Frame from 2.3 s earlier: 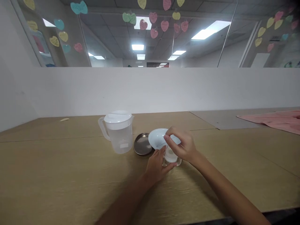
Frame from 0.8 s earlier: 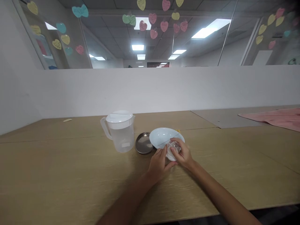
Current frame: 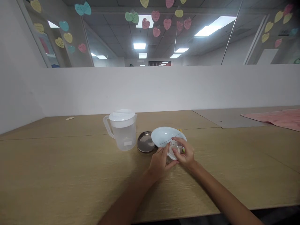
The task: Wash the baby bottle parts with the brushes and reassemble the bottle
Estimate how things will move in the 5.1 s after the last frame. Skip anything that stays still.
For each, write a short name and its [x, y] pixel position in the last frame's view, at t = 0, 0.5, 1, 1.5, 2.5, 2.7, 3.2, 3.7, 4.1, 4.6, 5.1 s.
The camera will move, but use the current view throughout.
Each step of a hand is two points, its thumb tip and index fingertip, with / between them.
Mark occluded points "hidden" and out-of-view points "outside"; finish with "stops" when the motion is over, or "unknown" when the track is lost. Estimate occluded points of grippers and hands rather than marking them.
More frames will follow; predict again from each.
clear dome bottle cap: [176, 148] [181, 144] [188, 142] [180, 141] hidden hidden hidden hidden hidden hidden hidden
white screw collar ring: [173, 154] [174, 153] [175, 153] [175, 152] [175, 151] [175, 151] [176, 150] [179, 151] [177, 152] [179, 150] [186, 135]
translucent silicone nipple: hidden [174, 148] [175, 148] [175, 147] [175, 146] [176, 147] [177, 146] [179, 148] [178, 147] [182, 145] [192, 132]
right hand: [173, 148]/[174, 140] [180, 145]/[182, 137] [187, 144]/[188, 137] [177, 139]/[176, 135] [167, 153]/[172, 148] [169, 156]/[172, 149] [173, 157]/[171, 148] [182, 159]/[170, 140] [187, 140]/[180, 128] [188, 150]/[177, 131] [185, 139]/[184, 129]

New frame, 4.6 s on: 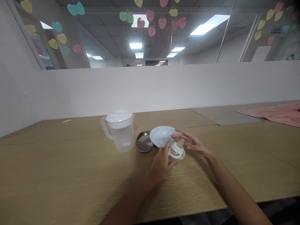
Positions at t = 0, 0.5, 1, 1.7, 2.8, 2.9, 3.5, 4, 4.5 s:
white screw collar ring: [177, 149] [183, 133] [189, 130] [175, 140] [182, 134] [182, 135] [179, 137] [176, 139] [172, 140]
translucent silicone nipple: [180, 144] [189, 130] [194, 129] [176, 137] [182, 133] [182, 133] hidden hidden hidden
bottle straw with disc and weighted end: hidden [178, 143] [180, 136] [167, 139] hidden hidden [167, 139] stops
left hand: [179, 161]/[171, 141] [179, 161]/[171, 142] [179, 161]/[172, 142] [179, 161]/[175, 144] [178, 161]/[174, 145] [178, 161]/[174, 145] [179, 162]/[174, 145] [139, 136]/[127, 130] [133, 135]/[110, 129]
right hand: [186, 148]/[175, 130] [183, 138]/[181, 128] [185, 132]/[188, 126] [173, 143]/[172, 136] [181, 136]/[179, 131] [181, 136]/[178, 130] [177, 139]/[178, 129] [178, 140]/[174, 136] [178, 140]/[175, 135]

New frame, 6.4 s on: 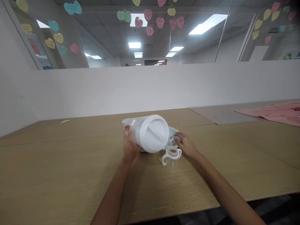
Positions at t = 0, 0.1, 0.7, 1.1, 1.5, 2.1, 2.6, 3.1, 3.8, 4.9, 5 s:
bottle straw with disc and weighted end: [165, 139] [165, 139] [165, 139] [165, 139] [165, 139] [165, 139] hidden hidden [160, 115] hidden hidden
translucent pitcher with white lid: [144, 133] [136, 126] [116, 126] [119, 127] [120, 128] [120, 130] stops
yellow sponge brush with green handle: [177, 129] [177, 129] [177, 129] [177, 129] [177, 129] [176, 130] [181, 132] [182, 127] [179, 119] [176, 127] [175, 127]
left hand: [143, 139]/[126, 127] [141, 137]/[121, 127] [130, 133]/[105, 133] [131, 134]/[108, 132] [132, 134]/[115, 128] [150, 142]/[153, 140] [167, 136]/[170, 135] [167, 138]/[169, 139] [160, 118]/[161, 118] [145, 134]/[143, 132] [145, 134]/[142, 133]
right hand: [176, 139]/[174, 137] [176, 139]/[174, 137] [176, 139]/[173, 137] [187, 137]/[184, 137] [181, 142]/[181, 144] [179, 143]/[181, 144] [184, 141]/[185, 144] [188, 135]/[187, 135] [184, 134]/[181, 133] [185, 137]/[183, 139] [185, 137]/[183, 139]

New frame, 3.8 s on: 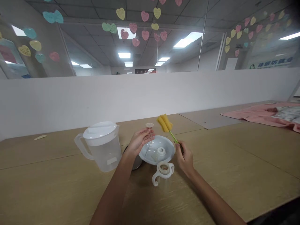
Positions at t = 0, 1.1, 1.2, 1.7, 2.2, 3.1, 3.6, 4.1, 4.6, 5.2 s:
clear dome bottle cap: [151, 154] [151, 154] [151, 154] [152, 153] [145, 133] [148, 136] [134, 147] stops
translucent silicone nipple: [156, 157] [156, 157] [156, 157] [156, 157] [156, 157] [156, 157] [156, 157] [156, 157] [157, 156] [148, 130]
bottle straw with disc and weighted end: [149, 128] hidden hidden [129, 158] stops
yellow sponge brush with green handle: [169, 131] [167, 140] [167, 140] [167, 138] [168, 138] [164, 143] [166, 138] [165, 139] [165, 138] [169, 137]
left hand: [150, 130]/[151, 130] [136, 148]/[133, 145] [135, 148]/[132, 146] [153, 151]/[156, 148] [145, 133]/[146, 128] [151, 133]/[145, 133] [131, 153]/[133, 148] [135, 148]/[135, 150] [155, 152]/[155, 152] [150, 134]/[149, 133]
right hand: [177, 146]/[174, 145] [179, 150]/[177, 151] [178, 150]/[176, 151] [178, 149]/[176, 151] [178, 149]/[176, 150] [177, 151]/[174, 150] [178, 148]/[175, 148] [178, 148]/[175, 149] [178, 148]/[175, 149] [180, 147]/[177, 147]

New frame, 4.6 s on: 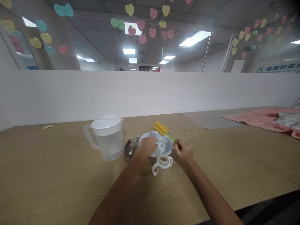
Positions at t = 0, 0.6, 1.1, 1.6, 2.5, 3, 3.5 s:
white screw collar ring: [161, 147] [161, 147] [161, 147] [161, 147] [160, 146] [162, 145] [155, 130]
translucent silicone nipple: [157, 149] [151, 125] [150, 125] [144, 135] [135, 150] stops
yellow sponge brush with green handle: [165, 133] [169, 132] [164, 138] [169, 132] [169, 128] [172, 126] [162, 137]
left hand: [156, 145]/[155, 146] [152, 128]/[151, 128] [150, 125]/[150, 126] [135, 146]/[136, 138] [158, 147]/[160, 144] [161, 148]/[161, 147] [154, 131]/[153, 131]
right hand: [176, 143]/[174, 144] [178, 143]/[176, 142] [176, 145]/[175, 148] [179, 142]/[178, 145] [179, 138]/[177, 134] [180, 139]/[178, 136] [173, 143]/[173, 144]

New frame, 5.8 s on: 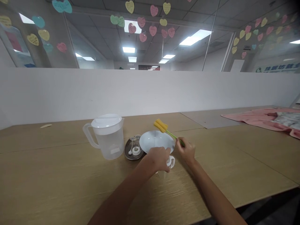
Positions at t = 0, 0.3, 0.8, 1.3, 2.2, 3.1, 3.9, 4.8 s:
clear baby bottle with white handles: [165, 167] [169, 155] [149, 131] [148, 135] [169, 158] [163, 166] [163, 166] hidden
bottle straw with disc and weighted end: [131, 148] [131, 148] [131, 148] [131, 148] [131, 148] hidden hidden [141, 126]
yellow sponge brush with green handle: [166, 131] [170, 127] [171, 134] [163, 140] [174, 138] [176, 151] [176, 151] hidden
thin wire straw brush: [155, 140] [155, 140] [155, 140] [155, 140] hidden [151, 147] [156, 141] hidden
left hand: [170, 175]/[169, 159] [173, 161]/[174, 147] [155, 135]/[153, 124] [155, 139]/[159, 136] [176, 157]/[174, 139] [143, 140]/[140, 142] [139, 144]/[136, 142] [140, 133]/[142, 131]
right hand: [178, 140]/[177, 142] [180, 139]/[179, 140] [180, 138]/[181, 146] [170, 143]/[176, 148] [180, 146]/[181, 150] [156, 139]/[158, 142] [157, 130]/[154, 130] unknown

